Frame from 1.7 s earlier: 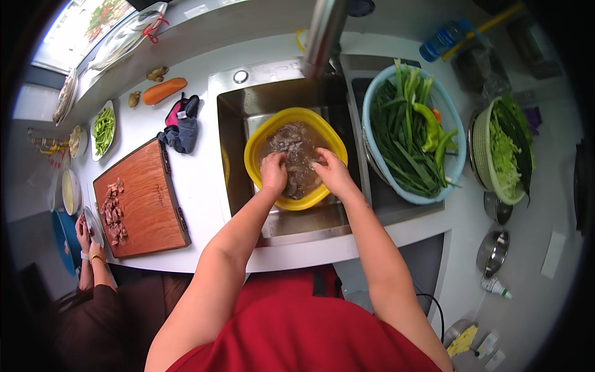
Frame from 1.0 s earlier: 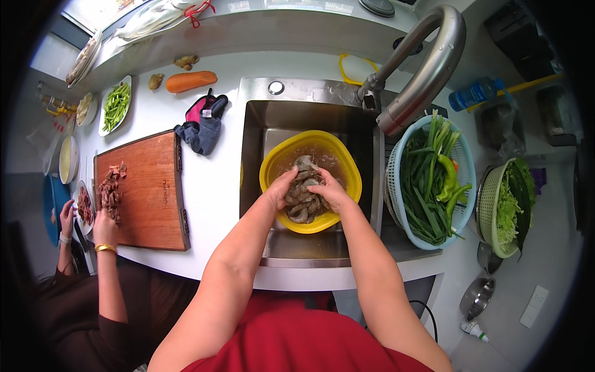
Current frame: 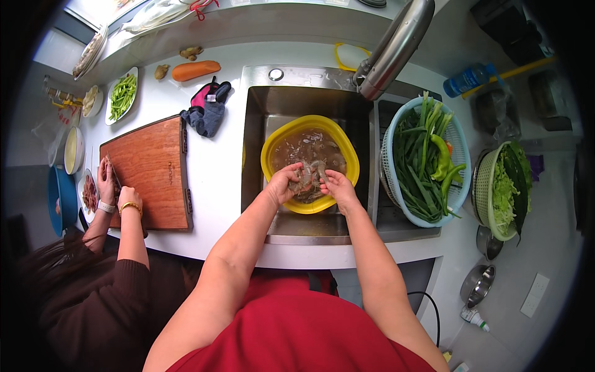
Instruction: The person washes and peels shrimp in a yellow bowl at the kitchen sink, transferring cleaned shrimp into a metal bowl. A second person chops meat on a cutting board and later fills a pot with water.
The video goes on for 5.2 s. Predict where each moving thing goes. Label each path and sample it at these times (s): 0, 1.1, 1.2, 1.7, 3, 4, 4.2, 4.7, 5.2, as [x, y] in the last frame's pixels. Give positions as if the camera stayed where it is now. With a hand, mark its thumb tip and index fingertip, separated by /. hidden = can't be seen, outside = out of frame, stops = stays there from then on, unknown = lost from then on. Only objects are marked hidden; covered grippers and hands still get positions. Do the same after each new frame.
bunch of raw grey shrimp: [308, 182] [308, 180] [309, 179] [303, 179] [306, 159] stops
raw grey shrimp: hidden hidden hidden hidden [305, 179] [320, 176] [312, 179] [317, 176] [313, 174]
left hand: [299, 179]/[303, 164] [291, 179]/[290, 165] [294, 177]/[291, 164] [292, 172]/[287, 159] [302, 172]/[298, 167] [319, 180]/[317, 174] [318, 181]/[317, 175] [319, 178]/[319, 171] [315, 176]/[316, 170]
right hand: [325, 182]/[325, 171] [337, 166]/[338, 160] [331, 154]/[337, 144] [298, 167]/[298, 153] [315, 186]/[311, 173] [323, 179]/[321, 174] [321, 180]/[320, 175] [327, 170]/[320, 171] [323, 169]/[321, 166]

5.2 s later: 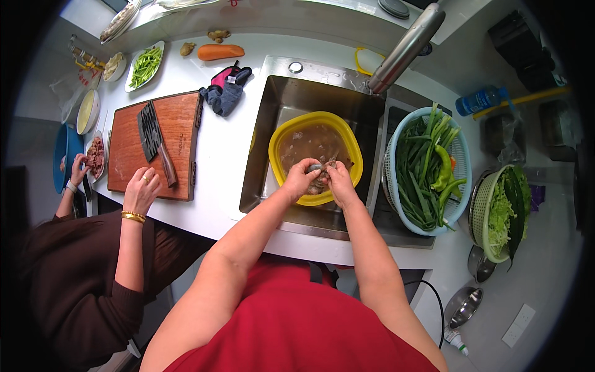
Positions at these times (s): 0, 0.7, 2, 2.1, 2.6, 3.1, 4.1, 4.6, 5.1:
bunch of raw grey shrimp: [313, 153] [313, 153] [316, 178] [317, 180] [316, 183] [316, 182] [318, 178] stops
raw grey shrimp: [317, 168] [298, 169] hidden hidden hidden hidden hidden hidden hidden
left hand: [319, 171]/[320, 165] [306, 169]/[301, 167] [310, 182]/[311, 175] [309, 183]/[311, 176] [309, 182]/[311, 176] [307, 182]/[310, 175] [304, 167]/[303, 168] [302, 159]/[301, 156] [311, 176]/[313, 169]
right hand: [328, 165]/[326, 162] [337, 165]/[336, 163] [327, 177]/[325, 168] [327, 178]/[326, 169] [324, 178]/[322, 170] [326, 176]/[325, 167] [330, 173]/[328, 163] [375, 294]/[380, 284] [356, 237]/[359, 222]

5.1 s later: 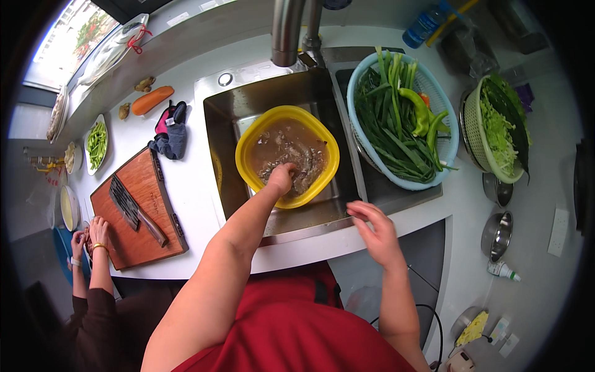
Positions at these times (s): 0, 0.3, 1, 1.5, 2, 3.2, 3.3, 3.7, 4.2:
bunch of raw grey shrimp: [297, 167] [289, 169] [289, 159] [288, 160] [282, 154] [296, 161] [298, 161] [284, 149] [284, 149]
left hand: [294, 174]/[293, 167] [272, 161]/[263, 151] [282, 155]/[278, 153] [286, 183]/[283, 173] [287, 183]/[280, 172] [293, 175]/[289, 162] [294, 174]/[288, 159] [286, 163]/[283, 156] [289, 167]/[288, 162]
right hand: [357, 220]/[354, 205] [304, 156]/[315, 138] [303, 154]/[299, 138] [302, 180]/[299, 158] [283, 186]/[287, 184] [308, 163]/[312, 151] [304, 163]/[309, 151] [299, 166]/[296, 152] [295, 171]/[299, 161]

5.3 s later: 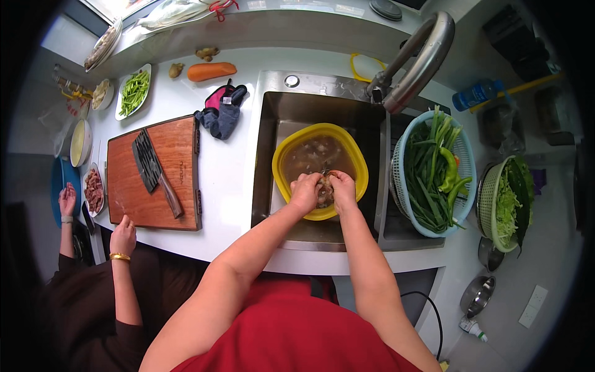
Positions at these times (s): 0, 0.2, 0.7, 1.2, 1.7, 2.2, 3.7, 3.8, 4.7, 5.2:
raw grey shrimp: [324, 184] [326, 184] [307, 180] [317, 179] [316, 178] hidden hidden hidden hidden hidden
raw grey shrimp: hidden hidden hidden hidden hidden hidden hidden hidden [302, 198] [319, 187]
left hand: [319, 187]/[321, 179] [319, 187]/[322, 179] [310, 181]/[309, 178] [316, 180]/[318, 183] [310, 173]/[311, 169] [316, 208]/[324, 191] [307, 200]/[304, 185] [309, 201]/[305, 186] [305, 204]/[297, 192] [316, 185]/[313, 176]
right hand: [329, 177]/[328, 172] [333, 175]/[332, 170] [338, 178]/[338, 174] [342, 178]/[341, 174] [346, 171]/[343, 161] [341, 181]/[344, 165] [359, 239]/[354, 224] [351, 231]/[346, 215] [317, 186]/[317, 178] [327, 184]/[324, 173]

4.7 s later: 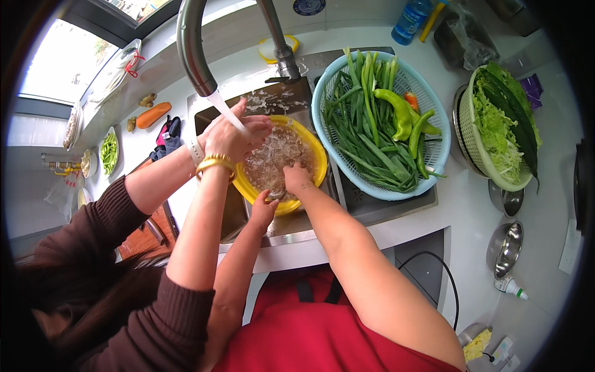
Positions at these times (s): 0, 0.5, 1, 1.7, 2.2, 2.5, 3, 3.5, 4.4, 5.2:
raw grey shrimp: [273, 196] [284, 180] [288, 182] [273, 185] [280, 181] [282, 182] [278, 182] [282, 180] [279, 182] [263, 177]
left hand: [277, 201]/[269, 191] [278, 180]/[275, 172] [276, 181]/[271, 167] [275, 176]/[273, 168] [273, 176]/[270, 165] [281, 189]/[282, 177] [279, 185]/[279, 179] [280, 184]/[282, 177] [277, 186]/[279, 180] [265, 179]/[265, 173]
right hand: [287, 180]/[286, 172] [289, 175]/[285, 166] [299, 185]/[298, 164] [284, 185]/[280, 180] [286, 187]/[285, 178] [285, 187]/[290, 181] [282, 182]/[287, 181] [294, 165]/[288, 167] [284, 179]/[284, 178] [294, 169]/[294, 168]

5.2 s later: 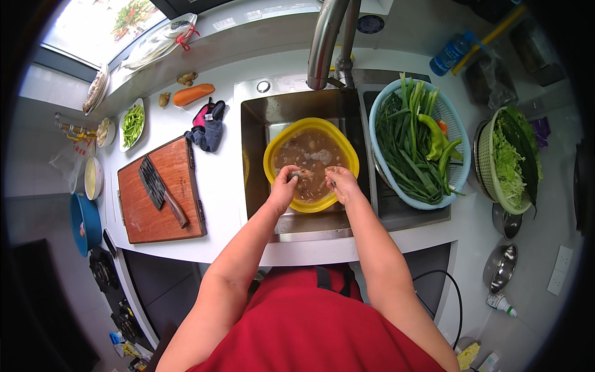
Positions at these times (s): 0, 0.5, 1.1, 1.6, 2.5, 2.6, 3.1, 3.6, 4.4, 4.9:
raw grey shrimp: [297, 174] [311, 175] [312, 180] [311, 179] [305, 182] [307, 182] [314, 173] [294, 168] [299, 169] [311, 170]
left hand: [299, 176]/[300, 170] [305, 173]/[306, 170] [308, 175]/[311, 174] [310, 176]/[313, 176] [299, 162]/[302, 159] [301, 164]/[302, 159] [303, 182]/[303, 160] [296, 177]/[292, 162] [302, 176]/[303, 170] [308, 177]/[310, 170]
right hand: [327, 170]/[327, 170] [319, 172]/[318, 170] [316, 176]/[315, 170] [313, 179]/[311, 172] [305, 184]/[307, 178] [307, 182]/[309, 177] [327, 171]/[325, 168] [321, 168]/[322, 162] [407, 273]/[414, 261] [323, 176]/[319, 167]

